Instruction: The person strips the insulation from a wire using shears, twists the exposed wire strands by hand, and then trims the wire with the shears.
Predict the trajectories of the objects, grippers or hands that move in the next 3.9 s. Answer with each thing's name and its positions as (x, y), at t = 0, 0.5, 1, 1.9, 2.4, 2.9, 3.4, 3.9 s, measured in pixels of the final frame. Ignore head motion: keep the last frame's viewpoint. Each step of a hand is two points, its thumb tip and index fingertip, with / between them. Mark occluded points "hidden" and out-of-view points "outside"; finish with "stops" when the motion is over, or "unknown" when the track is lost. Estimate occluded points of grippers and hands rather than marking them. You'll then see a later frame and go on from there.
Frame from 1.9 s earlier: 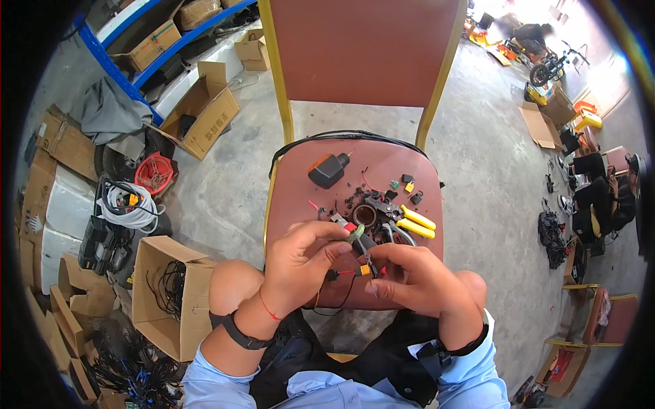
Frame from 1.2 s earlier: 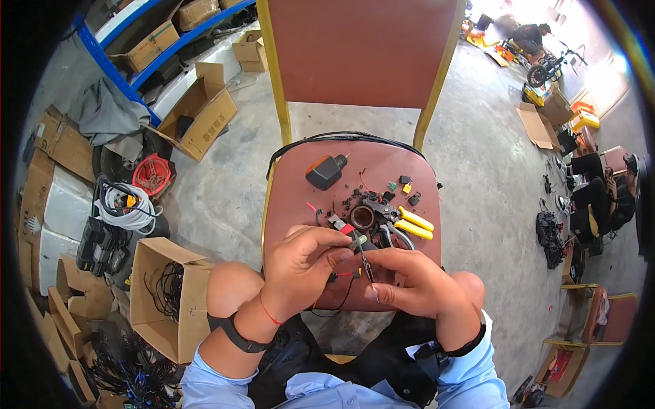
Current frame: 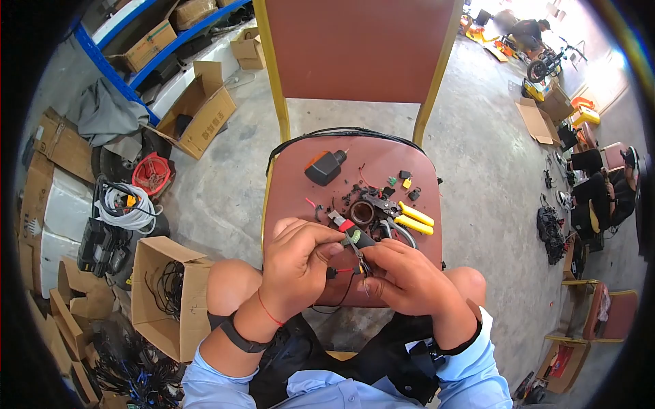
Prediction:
small metal scissors: (361, 263) (362, 265) (362, 266) (362, 269) (362, 271) (361, 271) (364, 276) (367, 263)
small green connector with wire: (352, 237) (355, 244) (352, 244) (352, 247) (356, 254) (351, 253) (353, 260) (357, 240)
left hand: (335, 246)/(337, 239) (336, 245)/(339, 241) (334, 247)/(337, 242) (334, 243)/(333, 246) (342, 245)/(337, 246) (343, 249)/(334, 251) (335, 249)/(342, 259) (345, 253)/(339, 238)
right hand: (361, 290)/(362, 258) (362, 295)/(361, 256) (366, 294)/(360, 262) (366, 298)/(366, 269) (364, 297)/(363, 264) (368, 300)/(363, 268) (372, 297)/(366, 269) (373, 287)/(368, 259)

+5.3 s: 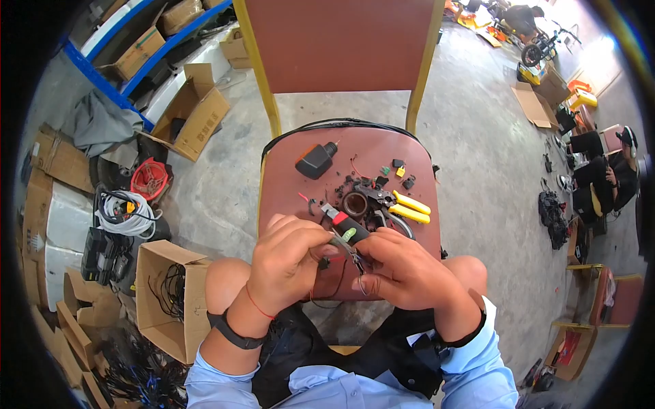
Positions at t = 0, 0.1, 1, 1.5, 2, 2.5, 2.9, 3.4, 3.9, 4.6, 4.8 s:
left hand: (321, 249)/(327, 239) (321, 249)/(327, 239) (324, 252)/(328, 244) (324, 252)/(327, 245) (325, 249)/(324, 245) (324, 251)/(328, 246) (322, 252)/(326, 247) (341, 245)/(337, 231) (335, 244)/(330, 233) (329, 241)/(329, 232) (325, 242)/(330, 234)
right hand: (361, 286)/(354, 252) (363, 287)/(355, 253) (358, 293)/(351, 254) (358, 294)/(348, 254) (355, 297)/(354, 261) (354, 296)/(352, 257) (359, 295)/(355, 261) (363, 277)/(359, 251) (359, 277)/(354, 243) stops

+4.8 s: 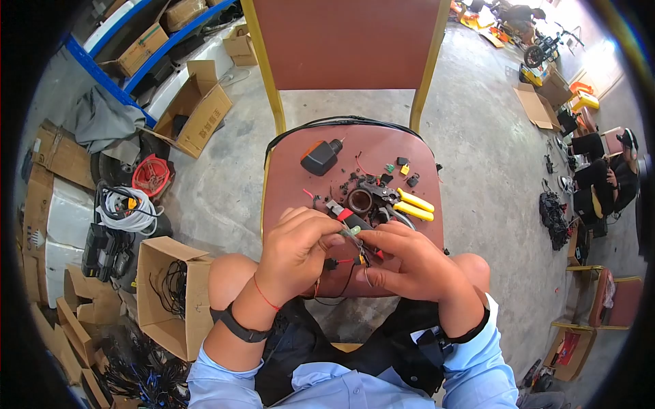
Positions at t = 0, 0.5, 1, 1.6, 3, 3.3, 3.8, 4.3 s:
small metal scissors: (362, 252) (360, 251) (362, 258) (361, 258) (359, 267) (356, 261) (359, 270) (359, 273)
small green connector with wire: (353, 231) (348, 230) (355, 239) (352, 237) (351, 249) (347, 248) (351, 258) (346, 260)
left hand: (332, 238)/(337, 229) (328, 239)/(335, 232) (330, 241)/(338, 235) (327, 244)/(337, 234) (318, 253)/(336, 249) (315, 253)/(334, 248) (326, 259)/(335, 258) (332, 265)/(332, 271)
right hand: (364, 277)/(358, 235) (363, 275)/(359, 242) (365, 280)/(361, 246) (365, 283)/(357, 244) (362, 291)/(354, 255) (363, 289)/(354, 257) (366, 290)/(357, 262) (367, 296)/(355, 268)

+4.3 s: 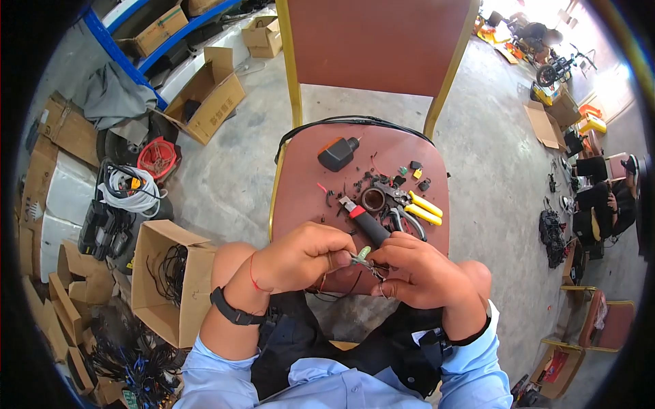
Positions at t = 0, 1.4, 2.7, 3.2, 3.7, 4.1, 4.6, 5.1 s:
small metal scissors: (372, 268) (394, 259) (382, 249) stops
small green connector with wire: (362, 254) (355, 224) (372, 225) (377, 225) stops
left hand: (348, 258)/(347, 264) (357, 247)/(358, 231) (362, 240)/(365, 225) (370, 248)/(370, 232) (371, 244)/(371, 230) stops
right hand: (378, 291)/(370, 262) (394, 275)/(392, 245) (385, 279)/(385, 243) (387, 282)/(386, 244) (390, 278)/(390, 241) (388, 284)/(386, 247) stops

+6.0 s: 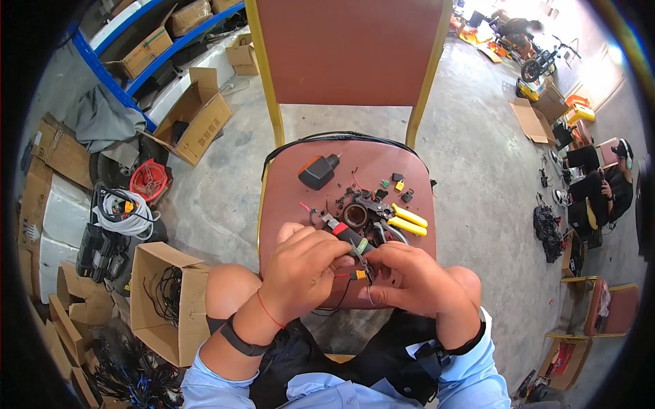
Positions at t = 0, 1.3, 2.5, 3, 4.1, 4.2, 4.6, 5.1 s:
left hand: (336, 261)/(346, 250) (340, 262)/(346, 254) (338, 267)/(345, 261) (344, 261)/(351, 264) (356, 271)/(346, 248) (356, 271)/(349, 250) (353, 261)/(351, 247) (351, 255)/(348, 251)

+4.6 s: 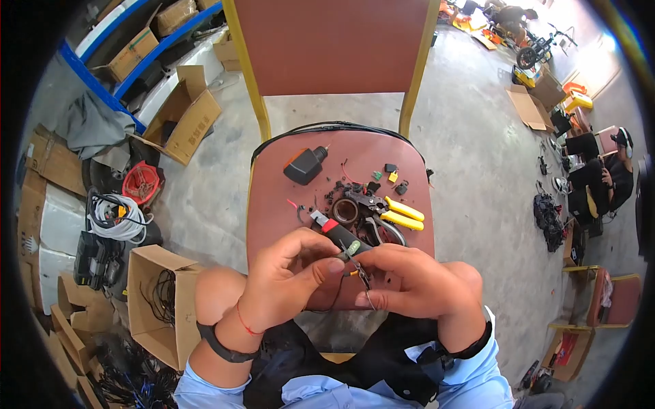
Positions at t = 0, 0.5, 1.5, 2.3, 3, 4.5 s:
small metal scissors: (361, 273) (359, 276) (352, 278) stops
small green connector with wire: (350, 251) (346, 252) (341, 254) (337, 255) (335, 257) (335, 261)
left hand: (339, 266)/(336, 250) (335, 260)/(333, 254) (328, 256)/(326, 258) (321, 253)/(323, 256) (315, 257)/(321, 257) (328, 251)/(328, 264)
right hand: (362, 303)/(353, 262) (363, 307)/(348, 270) (352, 310)/(339, 270) (353, 308)/(357, 285) (349, 310)/(351, 278) (358, 306)/(356, 279)

